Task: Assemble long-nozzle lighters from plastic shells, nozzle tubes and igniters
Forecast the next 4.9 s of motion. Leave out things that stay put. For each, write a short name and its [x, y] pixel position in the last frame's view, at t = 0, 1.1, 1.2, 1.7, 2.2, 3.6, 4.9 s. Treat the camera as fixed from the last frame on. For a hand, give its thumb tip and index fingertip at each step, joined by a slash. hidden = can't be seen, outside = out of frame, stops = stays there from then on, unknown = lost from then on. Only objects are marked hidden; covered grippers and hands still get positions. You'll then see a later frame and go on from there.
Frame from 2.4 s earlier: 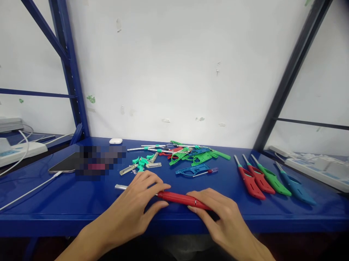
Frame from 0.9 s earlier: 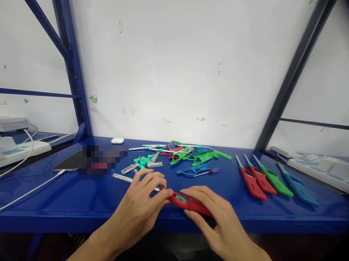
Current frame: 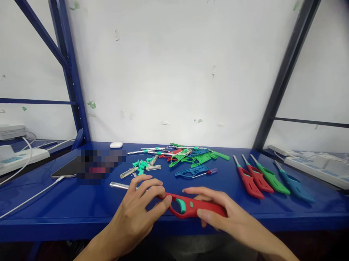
red long-nozzle lighter: [177, 204] [176, 197] [175, 198] [170, 198] [181, 178] [182, 189] [195, 192]
left hand: [155, 197]/[172, 201] [166, 174]/[170, 179] [165, 175]/[171, 178] [162, 178]/[168, 183] [175, 151]/[183, 157] [171, 146]/[181, 171] [190, 152]/[199, 176]
right hand: [197, 209]/[187, 189] [185, 221]/[179, 191] [183, 223]/[177, 193] [181, 218]/[174, 193] [194, 200]/[178, 183] [196, 199]/[168, 198] [200, 192]/[223, 248]

